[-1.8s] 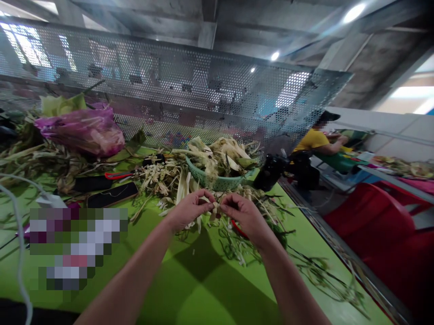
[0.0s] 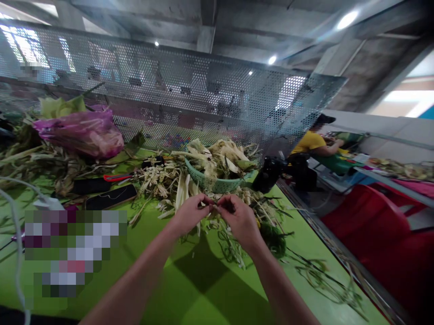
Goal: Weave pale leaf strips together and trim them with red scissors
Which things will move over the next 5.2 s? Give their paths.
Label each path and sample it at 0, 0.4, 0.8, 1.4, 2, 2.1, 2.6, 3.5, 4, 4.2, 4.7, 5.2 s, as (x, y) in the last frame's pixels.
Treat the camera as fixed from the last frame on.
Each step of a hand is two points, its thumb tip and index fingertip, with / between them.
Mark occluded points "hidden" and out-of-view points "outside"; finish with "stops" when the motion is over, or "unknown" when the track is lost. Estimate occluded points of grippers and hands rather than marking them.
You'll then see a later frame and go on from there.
woven bunch of pale leaf strips: (214, 206) (213, 196) (217, 200) (221, 200) (218, 203) (216, 203) (219, 205) (218, 206) (216, 208) (220, 210) (213, 200) (214, 206)
left hand: (213, 206)/(214, 205) (209, 195)/(207, 196) (213, 201)/(212, 199) (214, 204)/(219, 198) (218, 209)/(225, 207) (216, 206)/(221, 210) (215, 209)/(219, 214) (216, 211)/(222, 207) (220, 217)/(222, 214) (222, 218)/(226, 214) (215, 204)/(213, 206) (209, 193)/(209, 210)
right hand: (218, 206)/(218, 205) (228, 197)/(232, 197) (213, 203)/(215, 196) (222, 200)/(227, 188) (219, 204)/(221, 190) (222, 202)/(221, 191) (228, 200)/(227, 195) (229, 197)/(225, 197) (225, 201)/(224, 199) (228, 198)/(230, 202) (220, 202)/(222, 210) (219, 206)/(224, 213)

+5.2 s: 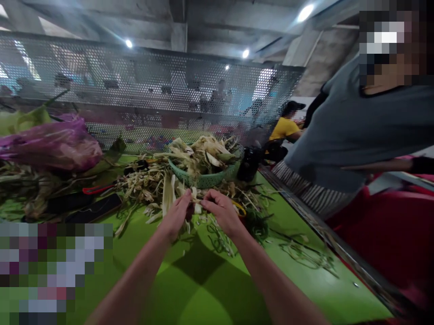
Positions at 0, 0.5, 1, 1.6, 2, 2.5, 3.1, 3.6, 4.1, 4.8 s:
woven bunch of pale leaf strips: (196, 201) (197, 198) (204, 203) (201, 204) (191, 193) (192, 194) (192, 195) (189, 198) (195, 199) (197, 200)
left hand: (190, 190)/(192, 206) (194, 193)/(198, 204) (207, 206)/(201, 214) (212, 215)/(211, 222) (187, 189)/(195, 191) (192, 192)/(199, 188) (197, 194)/(198, 193) (190, 190)/(191, 192) (197, 196)/(198, 197) (198, 198)/(198, 202)
right hand: (201, 201)/(206, 206) (202, 195)/(199, 199) (206, 194)/(208, 197) (201, 201)/(202, 203) (208, 191)/(210, 188) (193, 204)/(196, 208) (196, 200)/(200, 202) (194, 204)/(200, 204) (203, 194)/(205, 198) (204, 193)/(206, 197)

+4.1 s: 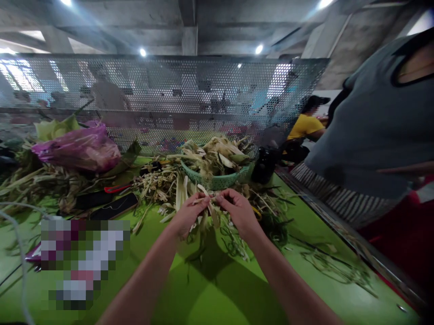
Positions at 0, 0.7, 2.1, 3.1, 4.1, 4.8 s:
right hand: (217, 197)/(219, 200) (218, 195)/(220, 199) (218, 196)/(219, 192) (213, 203)/(212, 193) (217, 203)/(215, 191) (219, 196)/(220, 199)

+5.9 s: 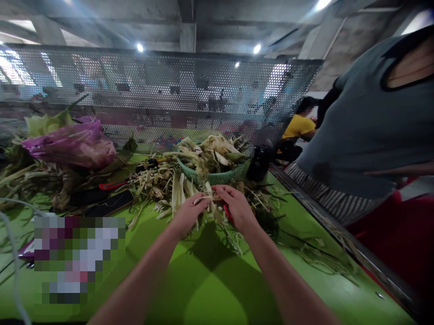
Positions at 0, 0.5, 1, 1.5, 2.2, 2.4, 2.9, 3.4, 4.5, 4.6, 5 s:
right hand: (218, 188)/(216, 186) (207, 200)/(204, 195) (207, 198)/(207, 199) (239, 179)/(239, 184) (208, 199)/(212, 203) (208, 197)/(212, 202) (209, 195)/(209, 196) (208, 196)/(211, 195) stops

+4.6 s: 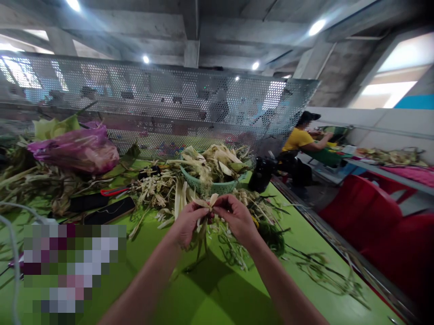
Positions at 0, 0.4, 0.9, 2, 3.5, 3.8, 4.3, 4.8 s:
right hand: (213, 208)/(216, 204) (214, 210)/(216, 206) (214, 210)/(219, 211) (216, 207)/(217, 209) (211, 212)/(214, 213) (215, 206)/(215, 210) (214, 205)/(215, 210) (213, 207)/(215, 214)

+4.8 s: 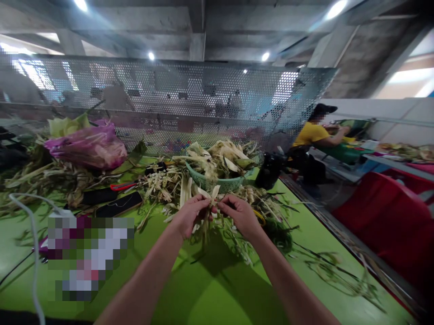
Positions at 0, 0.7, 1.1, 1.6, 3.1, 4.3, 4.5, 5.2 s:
left hand: (212, 200)/(212, 202) (216, 200)/(214, 207) (214, 201)/(213, 203) (212, 198)/(212, 199) (215, 206)/(212, 212) unknown
right hand: (218, 203)/(221, 209) (218, 203)/(221, 209) (222, 202)/(220, 199) (206, 217)/(201, 211) (221, 203)/(219, 202) (217, 203)/(220, 207) (215, 204)/(218, 208) (218, 205)/(215, 201)

